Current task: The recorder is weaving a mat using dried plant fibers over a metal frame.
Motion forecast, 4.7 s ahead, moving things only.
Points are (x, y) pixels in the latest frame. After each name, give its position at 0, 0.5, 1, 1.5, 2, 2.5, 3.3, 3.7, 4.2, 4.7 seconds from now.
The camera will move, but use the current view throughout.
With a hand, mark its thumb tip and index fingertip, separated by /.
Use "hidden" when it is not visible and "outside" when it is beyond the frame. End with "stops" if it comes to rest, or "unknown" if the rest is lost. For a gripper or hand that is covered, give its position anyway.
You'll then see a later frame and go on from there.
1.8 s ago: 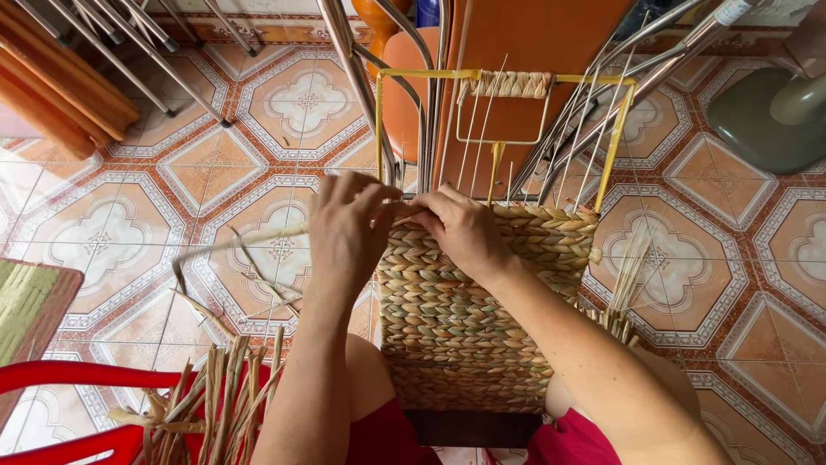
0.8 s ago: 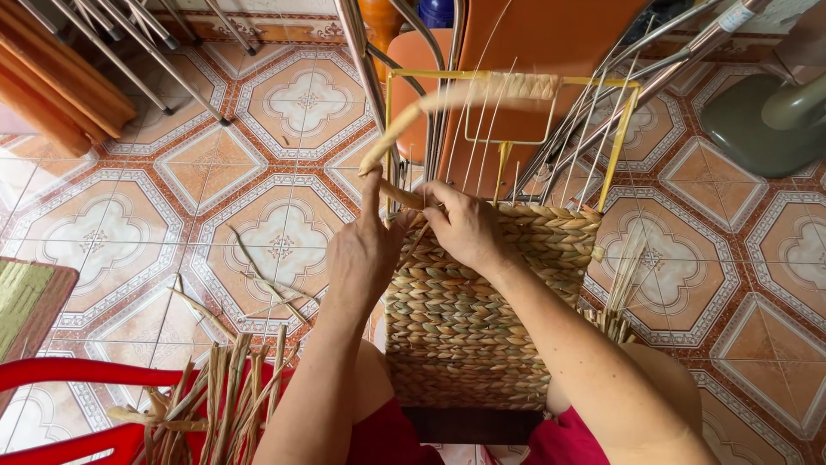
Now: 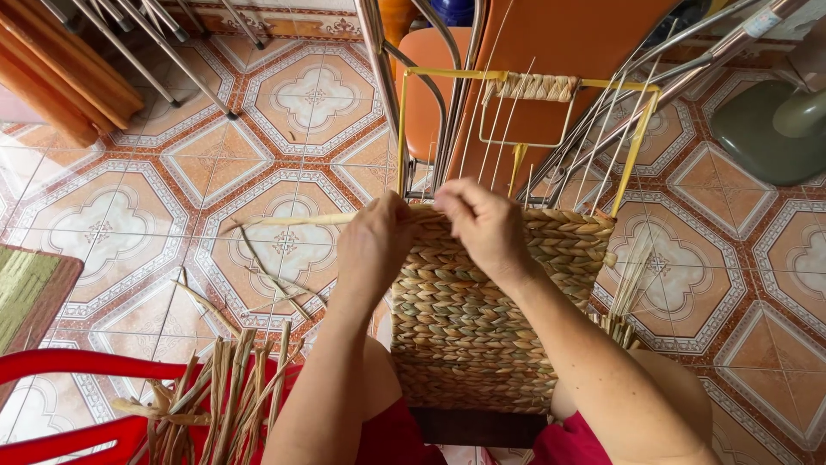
long tan dried fiber strand: (307, 220) (284, 215) (308, 257) (368, 238) (345, 241) (346, 243) (345, 243) (301, 244) (289, 244) (275, 286)
pale dried fiber strand: hidden hidden hidden hidden (203, 381) (208, 376) (179, 387) (278, 328) (248, 317) (254, 312)
short brown dried fiber strand: (418, 218) (413, 179) (408, 179) (380, 216) (382, 216) (385, 216) (382, 215) hidden hidden hidden
left hand: (411, 224)/(397, 218) (419, 192)/(411, 195) (412, 204)/(406, 189) (343, 209)/(332, 195) (251, 379)/(239, 375) (245, 382)/(232, 385) (292, 244)/(289, 227) (407, 211)/(406, 200) (412, 213)/(410, 198) (407, 231)/(394, 210)
right hand: (439, 197)/(436, 195) (430, 199)/(429, 195) (424, 199)/(415, 198) (421, 197)/(426, 195) (419, 197)/(424, 197) (421, 198)/(425, 198) (424, 196)/(428, 193) (433, 215)/(437, 210) (429, 233)/(434, 228) (418, 181)/(421, 182)

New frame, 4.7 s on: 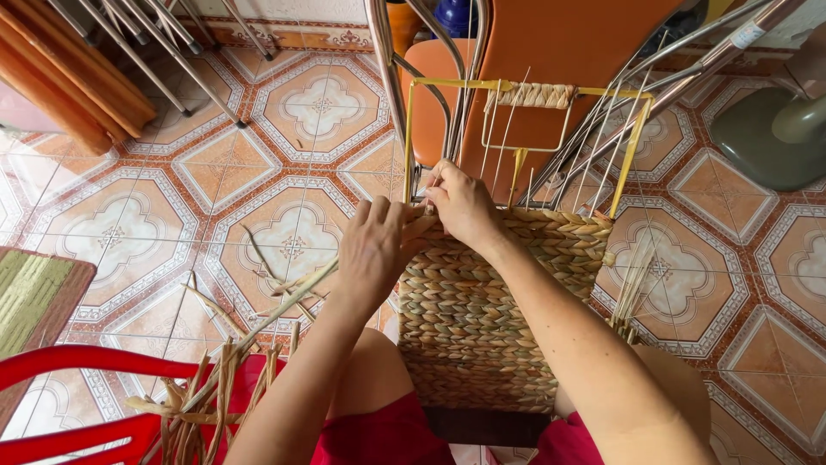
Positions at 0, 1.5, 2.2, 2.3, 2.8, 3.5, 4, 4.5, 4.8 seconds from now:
long tan dried fiber strand: (294, 283) (321, 162) (368, 139) (365, 143) (267, 209) (281, 157) (281, 152) (272, 158) (282, 212)
pale dried fiber strand: (284, 304) (309, 288) (386, 256) (386, 256) (386, 256) (329, 247) (320, 199) (336, 162) (406, 141)
left hand: (420, 232)/(408, 211) (401, 185)/(391, 177) (369, 188)/(380, 190) (371, 193)/(375, 193) (307, 193)/(329, 194) (391, 236)/(390, 227) (388, 214)/(385, 209) (410, 195)/(414, 195) (411, 203)/(416, 202)
right hand: (430, 185)/(432, 186) (426, 189)/(431, 181) (425, 188)/(420, 189) (429, 183)/(422, 179) (394, 201)/(398, 208) (387, 177)/(386, 182) (391, 177)/(386, 179) (390, 182)/(388, 184) (441, 181)/(434, 171)

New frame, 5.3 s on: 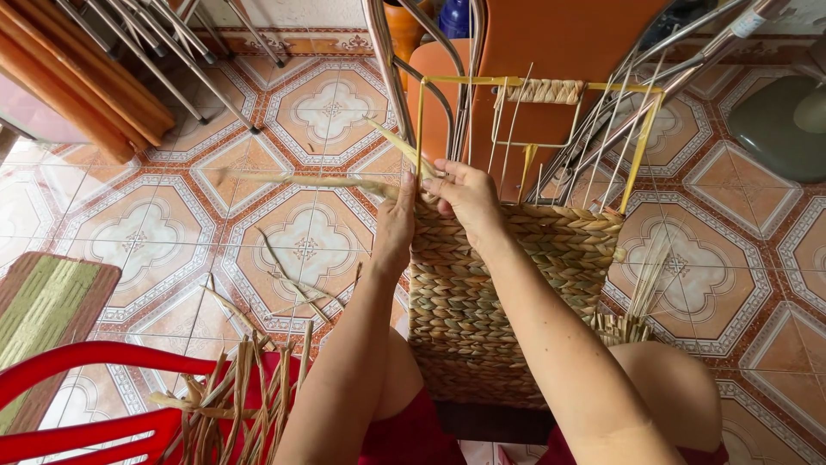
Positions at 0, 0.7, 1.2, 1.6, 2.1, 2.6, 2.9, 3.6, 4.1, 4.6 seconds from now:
long tan dried fiber strand: (316, 181) (304, 184) (495, 284) (440, 287) (447, 295) (453, 289) (448, 252) (545, 92) (599, 219) (630, 279)
pale dried fiber strand: (405, 150) (410, 127) (559, 246) (536, 171) (503, 139) (489, 212) (533, 224) (463, 214) (509, 266) (511, 271)
left hand: (405, 176)/(428, 190) (408, 198)/(411, 187) (419, 201)/(429, 190) (430, 186)/(426, 182) (431, 179)/(427, 181) (436, 182)/(441, 185) (438, 179)/(437, 185) (440, 185)/(434, 185) (453, 187)/(456, 188) (397, 179)/(407, 172)
right hand: (430, 182)/(435, 162) (453, 211)/(456, 206) (495, 253)/(501, 260) (490, 296)/(473, 298) (432, 204)/(436, 201) (494, 215)/(512, 210) (448, 257)/(464, 244) (470, 195)/(468, 189) (476, 206)/(484, 181) (511, 216)/(533, 219)

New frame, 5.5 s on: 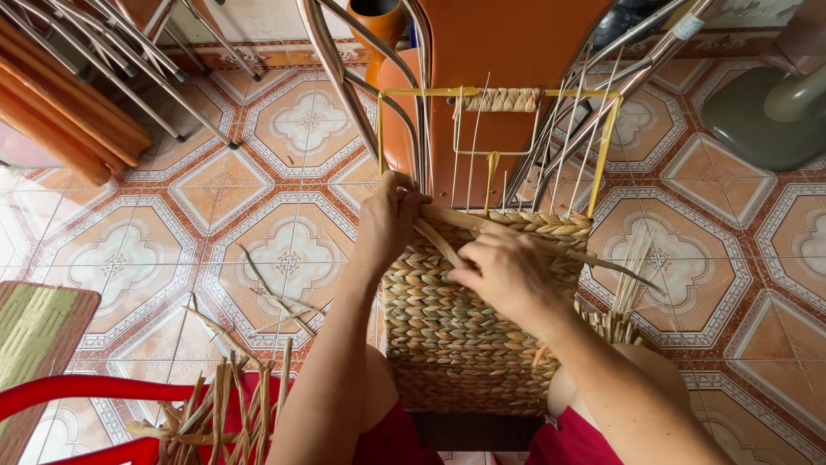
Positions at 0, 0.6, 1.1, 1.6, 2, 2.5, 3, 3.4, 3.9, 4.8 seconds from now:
long tan dried fiber strand: (555, 248) (582, 228) (595, 243) (486, 261) (497, 271) (500, 262) (491, 223) (519, 209) (556, 190) (495, 213)
pale dried fiber strand: (449, 253) (453, 200) (489, 177) (441, 241) (422, 160) (517, 207) (538, 207) (557, 207) (531, 226) (486, 261)
left hand: (417, 191)/(413, 186) (441, 203)/(429, 209) (430, 198)/(424, 200) (428, 188)/(425, 191) (439, 204)/(438, 205) (424, 197)/(427, 178) (448, 205)/(447, 199) (457, 202)/(445, 211) (441, 199)/(438, 195) (465, 200)/(470, 200)
right hand: (458, 265)/(472, 255) (466, 194)/(468, 201) (485, 189)/(487, 187) (470, 198)/(462, 200) (465, 213)/(449, 186) (501, 218)/(498, 216) (500, 234)/(495, 225) (472, 196)/(474, 208) (481, 208)/(475, 209) (510, 218)/(516, 203)

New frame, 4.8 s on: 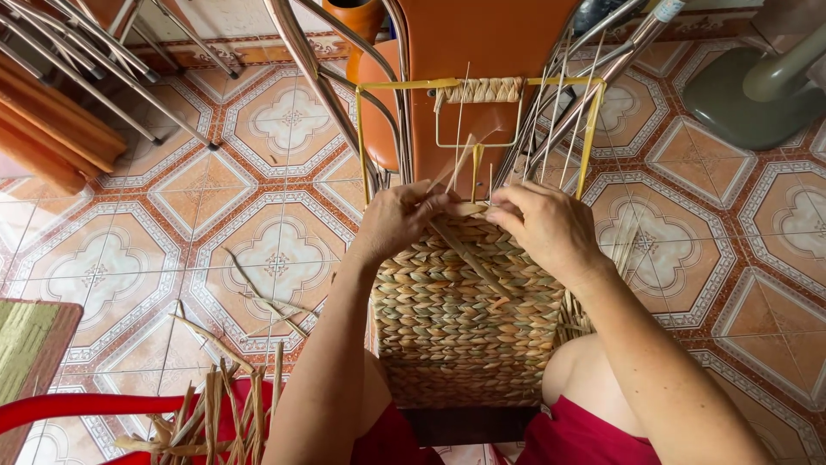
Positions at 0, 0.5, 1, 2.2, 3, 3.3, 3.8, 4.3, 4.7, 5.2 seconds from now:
long tan dried fiber strand: (478, 209) (583, 268) (591, 234) (500, 244) (510, 152) (442, 117) (438, 129) (475, 159) (539, 204) (570, 205)
pale dried fiber strand: (471, 258) (475, 258) (488, 164) (484, 205) hidden hidden (497, 245) (505, 235) stops
left hand: (446, 198)/(452, 198) (436, 193)/(429, 187) (451, 197)/(439, 202) (440, 190)/(437, 179) (474, 222)/(454, 221) (462, 198)/(446, 201) (463, 187)/(462, 194) (461, 194)/(450, 191) (451, 188)/(445, 193) (463, 207)/(474, 192)
right hand: (493, 214)/(498, 198) (478, 236)/(494, 231) (472, 204)/(476, 200) (496, 212)/(517, 211) (483, 184)/(493, 173) (475, 201)/(468, 189) (481, 184)/(475, 174) (489, 188)/(488, 190) (554, 199)/(550, 196) (631, 189)/(612, 188)

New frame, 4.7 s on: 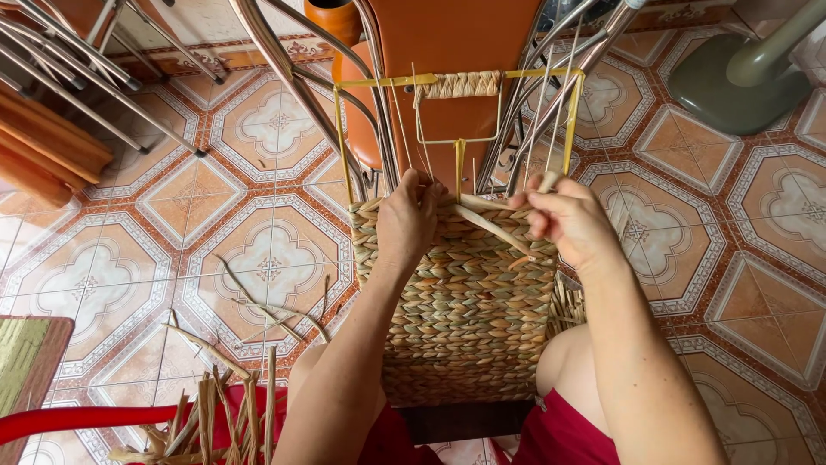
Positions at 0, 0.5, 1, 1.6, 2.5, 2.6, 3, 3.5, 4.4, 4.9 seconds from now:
long tan dried fiber strand: (523, 198) (555, 196) (526, 201) (500, 229) (520, 232) stops
pale dried fiber strand: (493, 230) (494, 232) (517, 192) (472, 162) (494, 198) (493, 198) (491, 195) (493, 196) (498, 193) hidden
flat yellowish dried fiber strand: hidden hidden hidden hidden hidden hidden (208, 410) (204, 404) (379, 260) (620, 142)
left hand: (436, 185)/(431, 191) (449, 204)/(459, 188) (466, 198)/(467, 191) (462, 186)/(459, 186) (343, 189)/(349, 173) (252, 238)/(252, 226) (233, 432)/(208, 430) (209, 434)/(205, 438) (465, 184)/(461, 199) (468, 189)/(460, 182)
right hand: (537, 192)/(533, 190) (610, 178)/(592, 178) (580, 183)/(578, 199) (475, 196)/(474, 188) (506, 202)/(527, 205) (507, 203)/(526, 206) (512, 200)/(523, 203) (514, 201)/(525, 204) (519, 195)/(526, 193) (748, 129)/(734, 131)

